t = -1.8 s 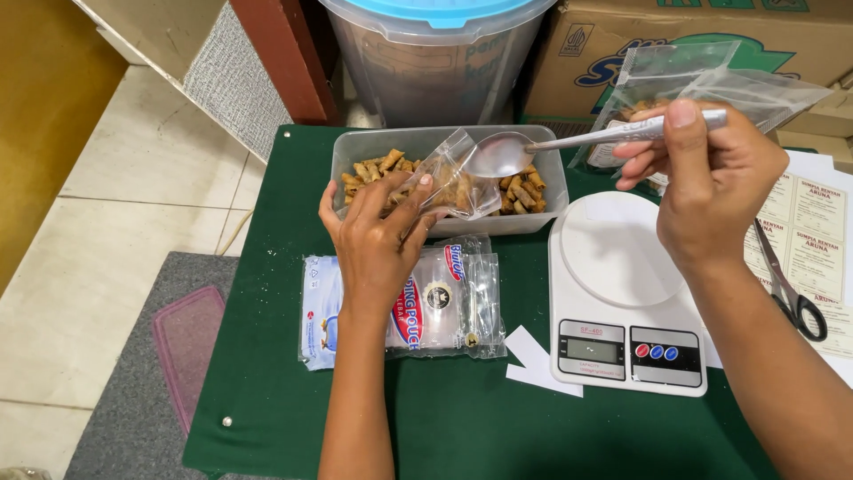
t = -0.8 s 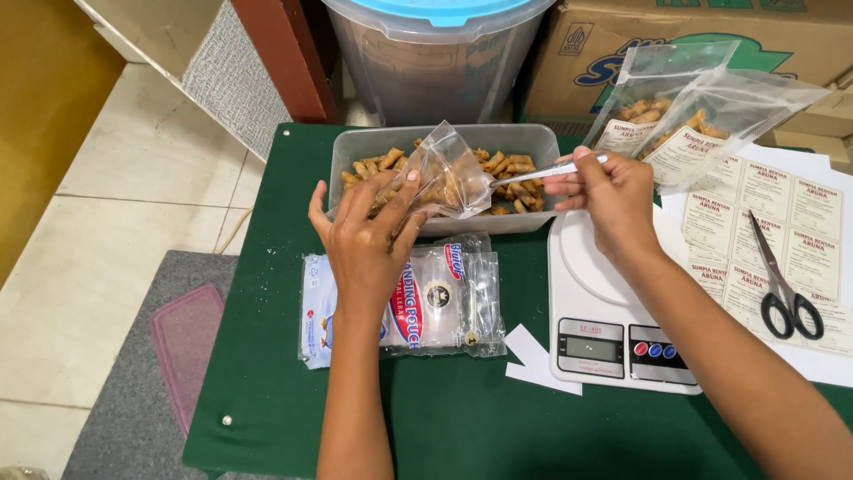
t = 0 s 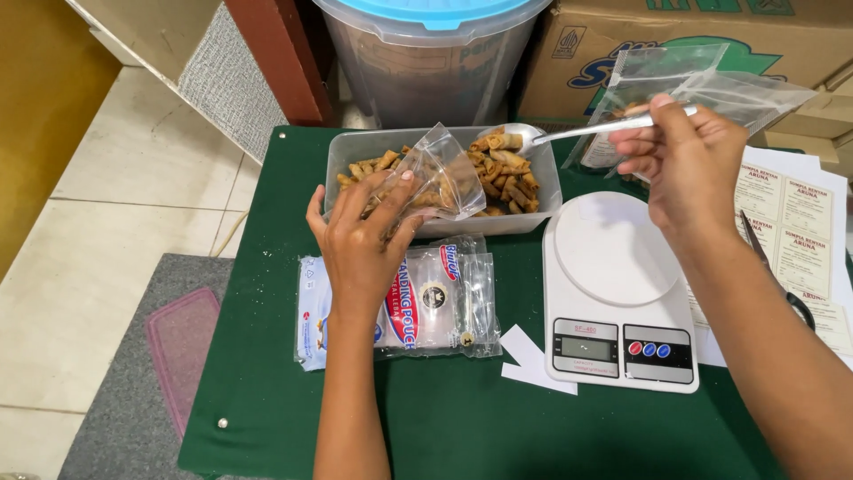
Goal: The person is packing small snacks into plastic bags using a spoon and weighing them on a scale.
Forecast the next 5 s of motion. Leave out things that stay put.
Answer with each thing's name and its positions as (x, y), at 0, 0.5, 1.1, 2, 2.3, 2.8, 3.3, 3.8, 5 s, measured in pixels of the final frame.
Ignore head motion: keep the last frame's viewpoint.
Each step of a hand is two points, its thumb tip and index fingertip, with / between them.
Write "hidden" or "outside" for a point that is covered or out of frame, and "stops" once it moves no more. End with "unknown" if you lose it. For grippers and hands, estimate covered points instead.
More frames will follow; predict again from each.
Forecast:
metal spoon: (586, 129) (565, 139) (524, 119) (571, 98) (554, 152) (589, 151) (585, 164) (552, 168) (527, 184)
clear unlabeled snack pouch: (426, 183) (431, 186) (449, 170) (441, 170) (459, 177) (470, 184) (473, 187) (443, 184) (422, 190)
left hand: (429, 210)/(412, 183) (426, 214)/(413, 184) (457, 200)/(433, 155) (447, 203)/(424, 152) (466, 216)/(448, 162) (490, 214)/(537, 142) (490, 205)/(538, 159) (455, 209)/(497, 161) (437, 214)/(484, 161)
right hand: (653, 96)/(635, 117) (631, 88)/(621, 119) (576, 73)/(568, 97) (656, 53)/(626, 73) (529, 150)/(515, 149) (543, 158)/(524, 154) (545, 175)/(529, 171) (568, 159)/(560, 156) (550, 168)/(536, 175)

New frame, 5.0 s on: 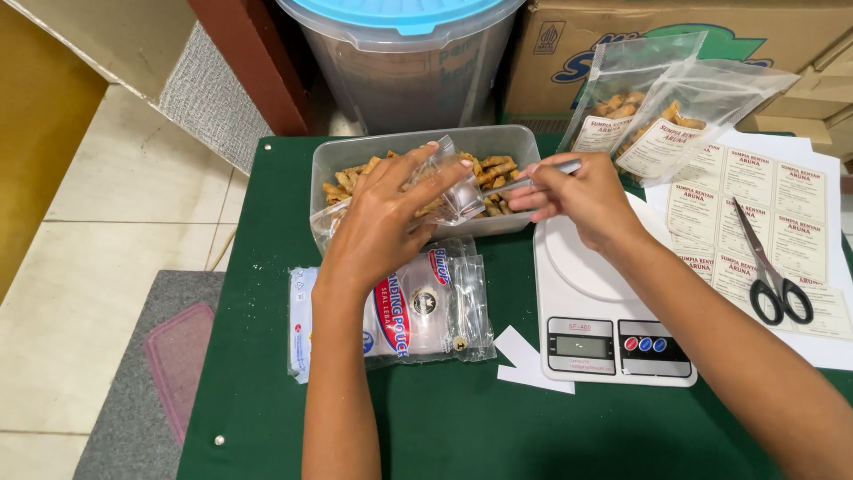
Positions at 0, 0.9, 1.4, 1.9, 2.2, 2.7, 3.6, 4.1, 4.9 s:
metal spoon: (513, 185) (526, 185) (570, 140) (514, 146) (524, 145) (499, 171) (557, 125) (555, 133) (541, 173)
clear unlabeled snack pouch: (407, 197) (401, 196) (399, 199) (401, 201) (405, 198) (395, 213) (398, 199) (401, 195) (415, 206)
left hand: (423, 221)/(465, 167) (414, 218)/(455, 163) (417, 217)/(457, 165) (427, 219)/(459, 167) (427, 224)/(452, 149) (294, 186)/(279, 200) (364, 241)/(331, 196) (374, 241)/(331, 192) (391, 245)/(357, 199)
right hand: (534, 169)/(522, 176) (557, 171)/(546, 177) (600, 116)/(594, 127) (522, 125)/(510, 143) (539, 120)/(528, 140) (520, 157)/(505, 161) (587, 103)/(580, 117) (591, 118)/(577, 122) (576, 152)/(564, 161)

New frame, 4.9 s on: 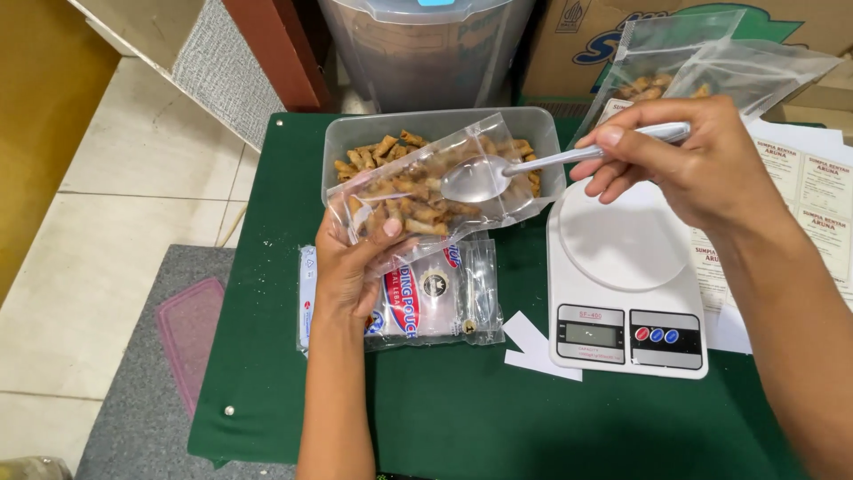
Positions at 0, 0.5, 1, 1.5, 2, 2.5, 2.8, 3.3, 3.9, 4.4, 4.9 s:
metal spoon: (560, 157) (545, 156) (614, 124) (572, 151) (574, 140) (584, 148) (581, 149) (578, 150) (567, 128) (562, 134) (548, 156)
clear unlabeled snack pouch: (426, 189) (431, 193) (399, 180) (397, 191) (441, 174) (465, 178) (476, 178) (478, 174) (418, 174) stops
left hand: (401, 227)/(368, 180) (399, 231)/(369, 173) (361, 213)/(345, 185) (350, 214)/(340, 198) (398, 196)/(377, 179) (442, 187)/(401, 166) (526, 237)/(458, 115) (508, 202)/(527, 139) (434, 203)/(447, 138) (438, 211)/(446, 146) (438, 211)/(446, 147)
right hand: (598, 136)/(584, 146) (591, 136)/(575, 142) (650, 105)/(644, 113) (605, 124)/(585, 138) (548, 131)/(536, 156) (548, 155)/(534, 154) (547, 157)/(532, 155) (544, 154)/(533, 157) (581, 131)/(579, 128) (584, 122)/(581, 133) (598, 125)/(574, 143)

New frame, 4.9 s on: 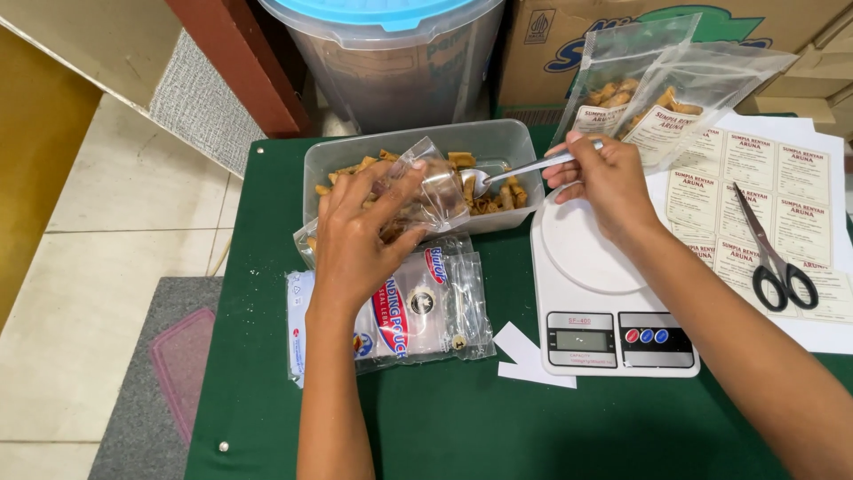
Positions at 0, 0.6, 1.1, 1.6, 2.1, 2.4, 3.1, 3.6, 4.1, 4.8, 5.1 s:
metal spoon: (526, 168) (505, 178) (546, 155) (534, 139) (558, 102) (546, 141) (519, 177) (536, 168) (567, 125) (519, 110) (477, 155)
left hand: (420, 232)/(421, 170) (419, 236)/(420, 169) (414, 237)/(414, 169) (427, 231)/(419, 170) (419, 236)/(404, 167) (422, 240)/(408, 174) (425, 238)/(413, 169) (428, 238)/(416, 168) (426, 236)/(415, 169) (429, 237)/(396, 155) (431, 240)/(400, 160)
right hand: (573, 135)/(551, 153) (554, 152)/(529, 166) (603, 129)/(579, 140) (587, 83)/(562, 115) (634, 44)/(602, 74) (580, 105)/(570, 125) (553, 143)/(536, 164) (584, 135)/(563, 152) (626, 72)/(600, 102) (573, 36)/(553, 86) (512, 114)/(495, 139)

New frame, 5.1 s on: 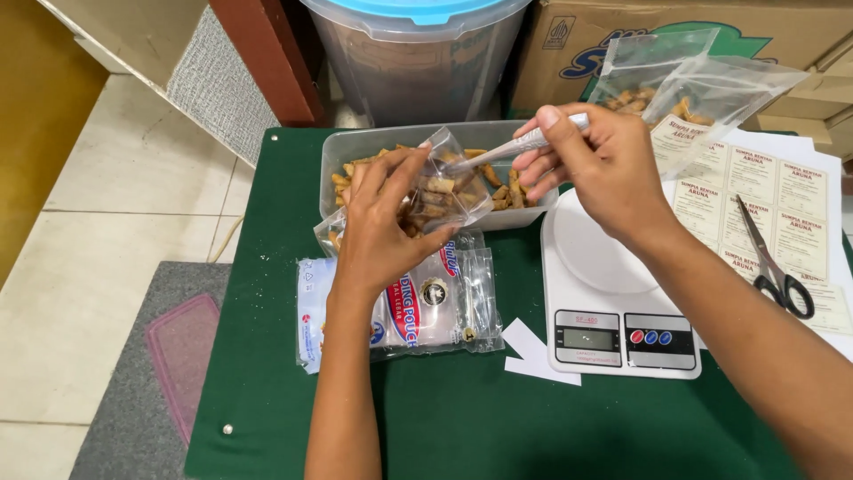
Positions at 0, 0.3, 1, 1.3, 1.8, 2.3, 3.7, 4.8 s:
metal spoon: (507, 149) (558, 112) (576, 147) (538, 176) (531, 148) stops
clear unlabeled snack pouch: (416, 193) (412, 192) (414, 192) (419, 181) (523, 210) (623, 264) (632, 239) (647, 236)
left hand: (451, 232)/(429, 150) (453, 232)/(430, 151) (454, 231)/(441, 161) (457, 209)/(425, 142) (585, 221)/(492, 140) (592, 230)/(595, 232) (566, 255)/(525, 226) (565, 240)/(535, 263)
right hand: (547, 110)/(525, 135) (626, 51)/(594, 90) (638, 139)/(618, 141) (584, 148)/(563, 162) (552, 294)/(558, 201) (664, 281)/(706, 219) (716, 243)/(691, 244) (733, 212)/(710, 203)

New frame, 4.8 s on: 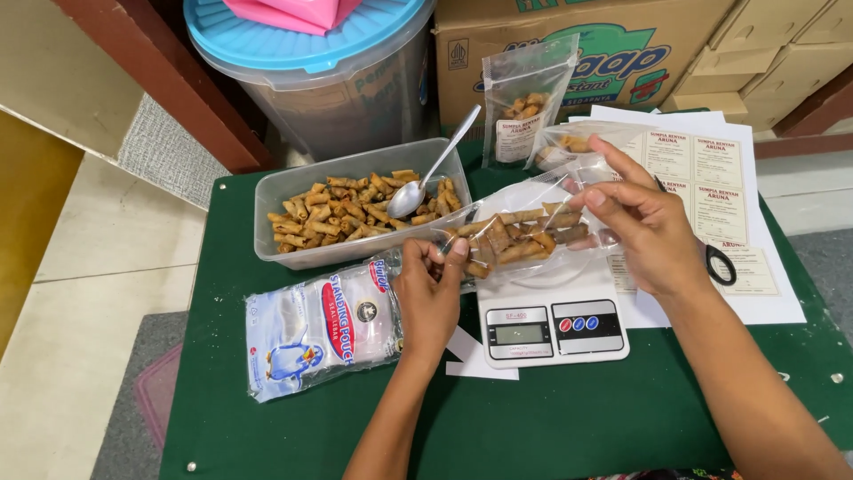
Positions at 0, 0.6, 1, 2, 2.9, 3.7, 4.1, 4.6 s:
clear unlabeled snack pouch: (526, 229) (522, 234) (483, 208) (479, 221) (446, 209) (452, 211) (443, 206) (445, 207)
labeled snack pouch: (580, 144) (580, 144) (585, 134) (590, 112) stops
small white paper strip: hidden hidden hidden hidden hidden (542, 193) (530, 197) (446, 310)
left hand: (460, 244)/(438, 268) (486, 261)/(437, 252) (436, 245)/(405, 234) (453, 249)/(412, 232) (421, 243)/(379, 235) (427, 245)/(384, 232) (419, 240)/(375, 234) (417, 241)/(371, 232)
right hand: (590, 198)/(574, 192) (584, 196)/(566, 201) (623, 142)/(625, 139) (614, 124)/(607, 120) (618, 138)/(630, 117) (547, 194)/(554, 185) (542, 201)/(538, 186) (497, 257)/(488, 254)

